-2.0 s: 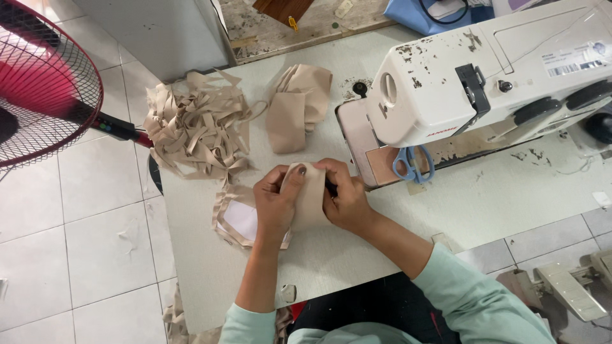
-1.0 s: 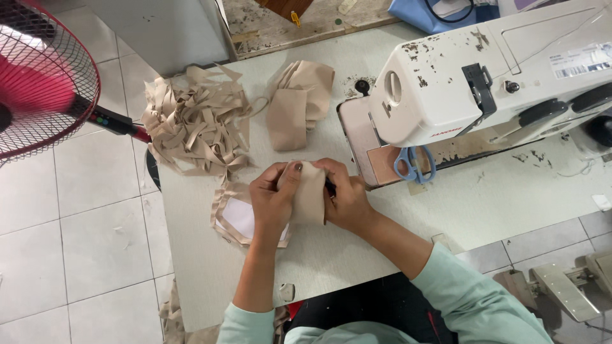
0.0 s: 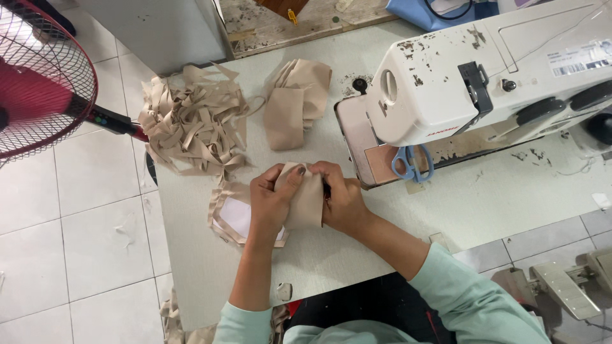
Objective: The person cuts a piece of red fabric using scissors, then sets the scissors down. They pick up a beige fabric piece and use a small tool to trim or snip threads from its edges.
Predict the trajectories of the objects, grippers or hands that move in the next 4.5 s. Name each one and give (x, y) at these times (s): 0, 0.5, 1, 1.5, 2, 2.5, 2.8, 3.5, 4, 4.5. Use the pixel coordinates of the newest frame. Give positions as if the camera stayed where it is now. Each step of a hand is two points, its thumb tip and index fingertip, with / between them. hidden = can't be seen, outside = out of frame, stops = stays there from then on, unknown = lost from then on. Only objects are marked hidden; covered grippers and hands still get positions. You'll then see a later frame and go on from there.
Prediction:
plain beige fabric piece: (304, 197) (306, 195) (307, 198) (309, 197) (280, 169) (317, 167) (315, 157) (321, 166) (324, 178) (309, 157)
black thread snips: (327, 190) (327, 190) (327, 192) (330, 192) (325, 147) (347, 140) (352, 133) (350, 143) (338, 151) (349, 140)
left hand: (301, 167)/(301, 174) (299, 165)/(300, 176) (306, 166)/(307, 178) (308, 169)/(307, 181) (256, 160)/(270, 164) (317, 175)/(305, 161) (295, 159)/(298, 159) (307, 162)/(309, 165) (313, 166)/(314, 165) (296, 169)/(298, 178)
right hand: (312, 184)/(311, 169) (307, 187)/(312, 169) (305, 191)/(312, 169) (307, 189)/(313, 167) (323, 155)/(320, 151) (323, 141)/(328, 139) (327, 130)/(333, 136) (318, 145)/(320, 138) (318, 153)/(319, 156) (330, 134)/(330, 140)

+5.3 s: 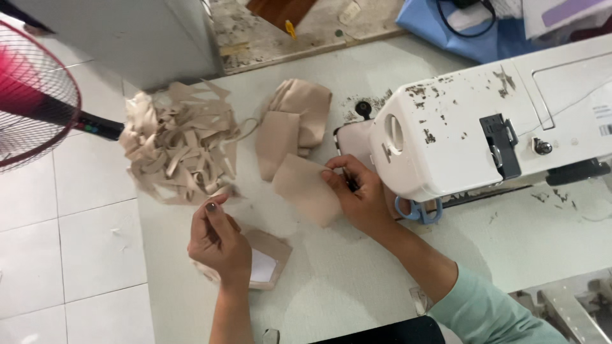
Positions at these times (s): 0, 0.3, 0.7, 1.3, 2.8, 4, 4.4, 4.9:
plain beige fabric piece: (308, 189) (326, 162) (305, 137) (298, 132) stops
beige fabric piece with white interfacing: (254, 262) (254, 262) (254, 262) (254, 262) (277, 259) (284, 197) (259, 188) (251, 190)
black thread snips: (350, 181) (358, 200) (296, 174) (284, 246) (334, 173) (339, 179) (346, 182) (323, 207)
left hand: (210, 205)/(228, 199) (196, 204)/(211, 197) (143, 222)/(160, 209) (135, 226)/(160, 214) (289, 229)/(290, 226) (299, 197)/(286, 168) (293, 200)/(275, 170) (284, 198)/(270, 173)
right hand: (327, 172)/(327, 171) (337, 184)/(338, 179) (287, 174)/(287, 147) (268, 262)/(282, 241) (310, 174)/(307, 183) (315, 183)/(317, 182) (309, 189)/(312, 182) (317, 192)/(301, 194)

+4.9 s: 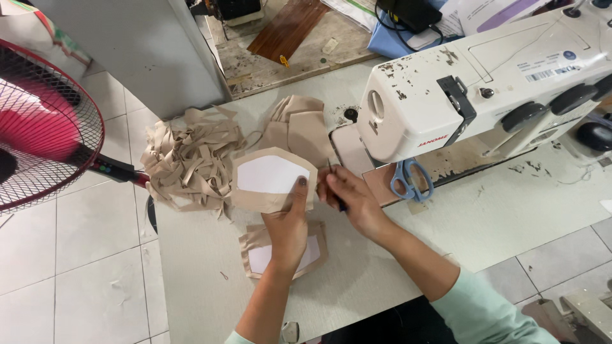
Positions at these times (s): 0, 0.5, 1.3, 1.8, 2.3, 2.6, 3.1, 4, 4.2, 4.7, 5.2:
beige fabric piece with white interfacing: (274, 179) (277, 178) (282, 183) (282, 185) (282, 185) (283, 184) (285, 185) (282, 176) (278, 176) (287, 177) (274, 177)
black thread snips: (337, 189) (327, 181) (328, 185) (330, 187) (328, 188) (330, 187) (331, 187) (353, 180) (355, 179) (355, 181) (348, 185)
left hand: (302, 184)/(289, 167) (313, 187)/(300, 169) (318, 193)/(305, 174) (322, 195)/(308, 178) (322, 197)/(305, 178) (323, 198)/(304, 177) (325, 199)/(306, 178) (315, 192)/(300, 168) (310, 192)/(293, 168) (317, 196)/(305, 173) (300, 194)/(285, 170)
right hand: (331, 174)/(317, 182) (323, 187)/(322, 199) (326, 188)/(322, 202) (325, 190)/(321, 204) (325, 192)/(320, 207) (327, 190)/(320, 206) (329, 189)/(324, 207) (327, 187)/(330, 179) (328, 183)/(332, 181) (325, 185)/(333, 186) (338, 175)/(330, 188)

